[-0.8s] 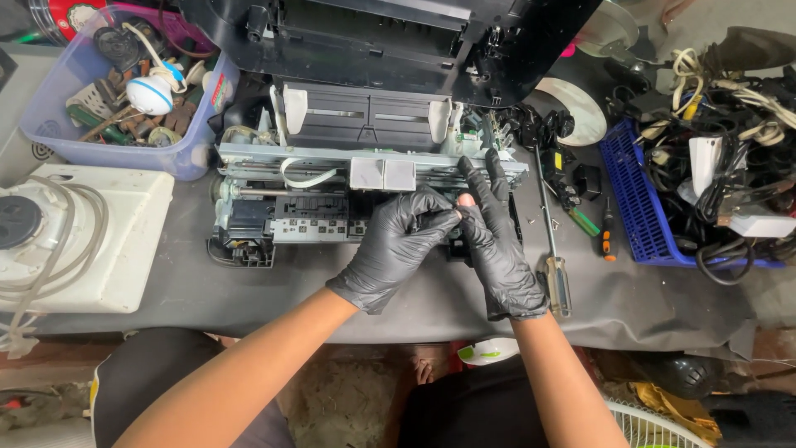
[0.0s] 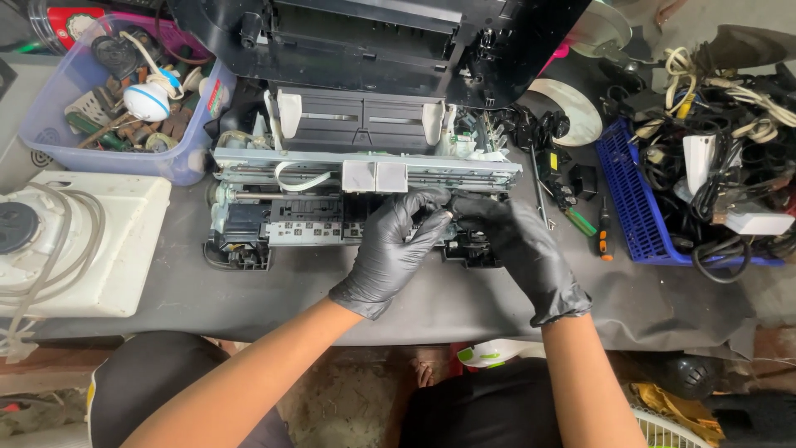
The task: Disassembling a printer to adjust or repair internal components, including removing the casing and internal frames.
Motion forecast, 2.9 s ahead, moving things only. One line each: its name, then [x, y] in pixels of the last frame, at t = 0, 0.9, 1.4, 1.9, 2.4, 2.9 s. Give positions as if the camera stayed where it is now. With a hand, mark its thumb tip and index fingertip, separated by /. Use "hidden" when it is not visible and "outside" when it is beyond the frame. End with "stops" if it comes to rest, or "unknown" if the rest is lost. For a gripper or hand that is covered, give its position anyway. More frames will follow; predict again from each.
left hand: [451, 215]/[449, 203] [440, 216]/[437, 220] [450, 218]/[454, 209] [435, 229]/[439, 229] [446, 222]/[448, 222] [415, 232]/[441, 219]
right hand: [479, 205]/[462, 203] [522, 200]/[484, 196] [543, 199]/[495, 192] [514, 201]/[473, 197] [516, 204]/[475, 196] [504, 214]/[455, 197]

